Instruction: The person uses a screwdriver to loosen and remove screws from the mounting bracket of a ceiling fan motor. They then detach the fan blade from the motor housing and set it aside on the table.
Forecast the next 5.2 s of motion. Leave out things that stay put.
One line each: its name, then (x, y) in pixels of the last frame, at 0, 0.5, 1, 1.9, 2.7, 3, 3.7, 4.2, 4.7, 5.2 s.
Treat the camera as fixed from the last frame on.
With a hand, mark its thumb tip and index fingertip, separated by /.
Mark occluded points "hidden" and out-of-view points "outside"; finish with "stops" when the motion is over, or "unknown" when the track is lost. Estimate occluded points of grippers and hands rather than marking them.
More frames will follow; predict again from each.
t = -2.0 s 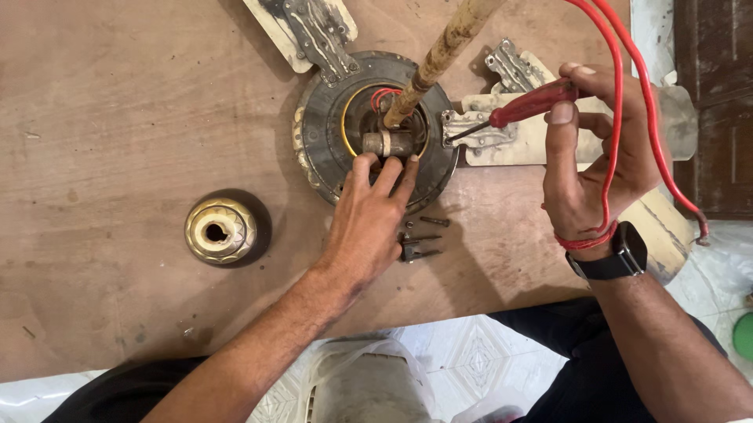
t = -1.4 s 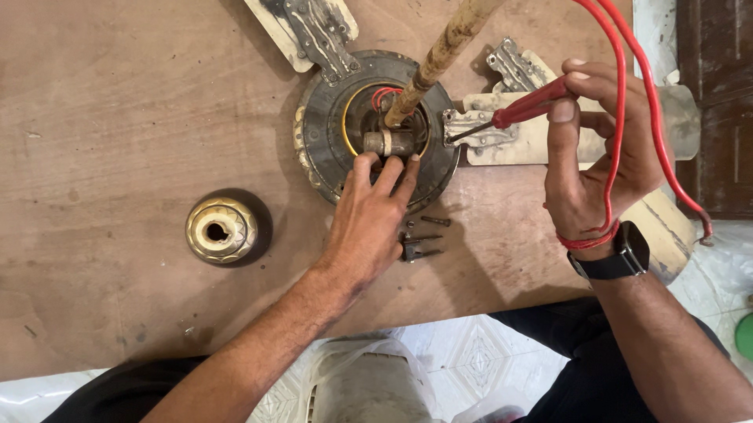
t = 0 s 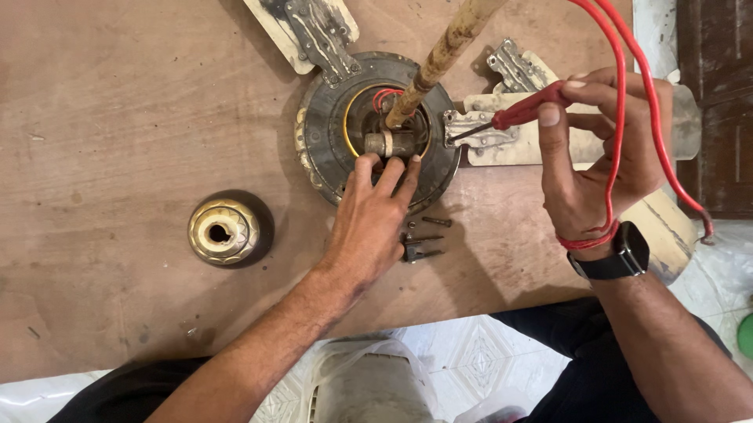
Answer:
right hand: (553, 105)/(572, 88) (554, 103)/(575, 89) (557, 103)/(580, 79) (568, 102)/(579, 88) (559, 104)/(577, 85) (553, 103)/(574, 91) (561, 99)/(583, 85) (558, 104)/(580, 87) (558, 107)/(580, 88) (552, 104)/(575, 90)

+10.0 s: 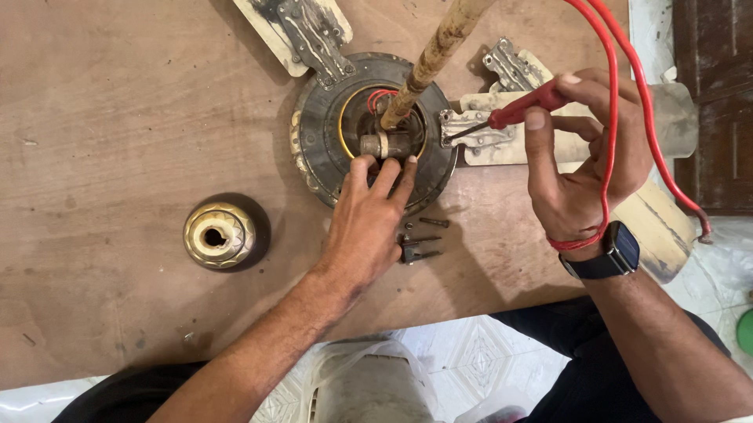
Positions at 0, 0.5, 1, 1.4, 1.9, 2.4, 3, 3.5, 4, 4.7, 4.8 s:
red-handled screwdriver: (515, 110) (514, 106) (516, 105) (537, 105) (492, 141) (478, 145) (499, 134) (464, 207) (500, 221) (524, 222) (521, 223)
small metal screw: (447, 139) (448, 138) (447, 138) (449, 138) (449, 138) (448, 138) (459, 132) (440, 218) hidden hidden hidden
right hand: (541, 103)/(570, 84) (539, 108)/(572, 84) (531, 107)/(572, 82) (573, 102)/(610, 71) (465, 145)/(461, 118) (454, 146)/(449, 127) (469, 140)/(468, 124) (450, 226)/(436, 215) (438, 239)/(416, 235) stops

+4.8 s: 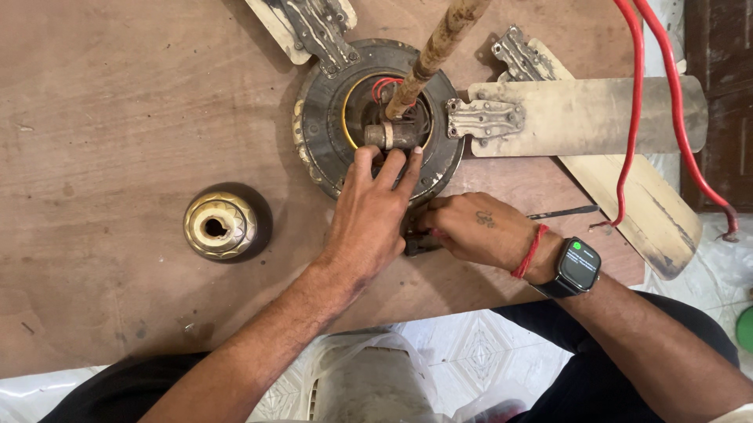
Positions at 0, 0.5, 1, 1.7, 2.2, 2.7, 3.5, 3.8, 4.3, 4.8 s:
red-handled screwdriver: (527, 217) (549, 212) (488, 146) hidden hidden hidden hidden hidden hidden (555, 135)
ceiling fan motor with downrod: (379, 121) (380, 120) (378, 124) (393, 154) (399, 175) (394, 164) (375, 147) (377, 145) (380, 133) (375, 117)
cream fan blade with metal bracket: (579, 118) (579, 118) (582, 115) (628, 113) (652, 71) stops
left hand: (388, 228)/(416, 149) (390, 231)/(416, 148) (385, 231)/(416, 151) (390, 255)/(425, 177) (371, 247)/(416, 191) (383, 234)/(393, 179) (328, 208)/(355, 161) (306, 187)/(345, 149) (336, 166)/(343, 106) (438, 120)/(329, 61)
right hand: (442, 236)/(416, 228) (443, 227)/(426, 220) (474, 165)/(485, 145) (490, 141)/(496, 136) (493, 182)/(483, 148) (486, 215)/(467, 190) (489, 209)/(473, 175) (492, 212)/(482, 177) (514, 173)/(512, 148) (543, 130)/(572, 81)

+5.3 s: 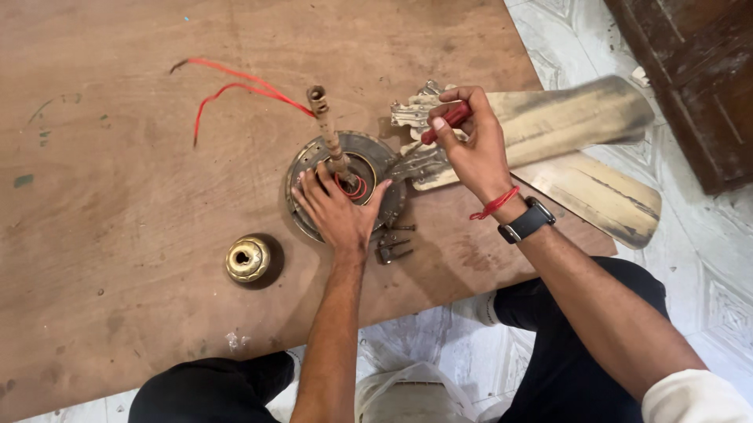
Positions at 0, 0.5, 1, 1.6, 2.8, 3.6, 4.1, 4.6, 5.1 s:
red-handled screwdriver: (438, 129) (415, 121) (406, 129) (406, 132) (396, 142) (390, 148) stops
right hand: (434, 120)/(441, 94) (404, 122)/(411, 96) (395, 132)/(397, 104) (395, 135)/(399, 107) (395, 145)/(393, 119) (395, 144)/(391, 126) (399, 139)/(394, 119) (393, 146)/(393, 131) (388, 152)/(388, 131)

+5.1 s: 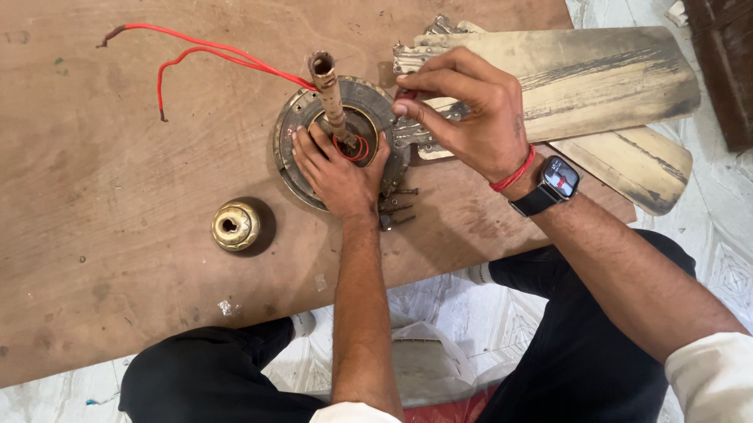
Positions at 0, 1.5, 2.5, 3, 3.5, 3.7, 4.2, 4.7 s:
right hand: (400, 105)/(401, 78) (412, 94)/(408, 71) (415, 89)/(409, 61) (416, 88)/(412, 65) (413, 90)/(408, 61) (411, 92)/(412, 74) (414, 94)/(411, 70) (418, 94)/(410, 72)

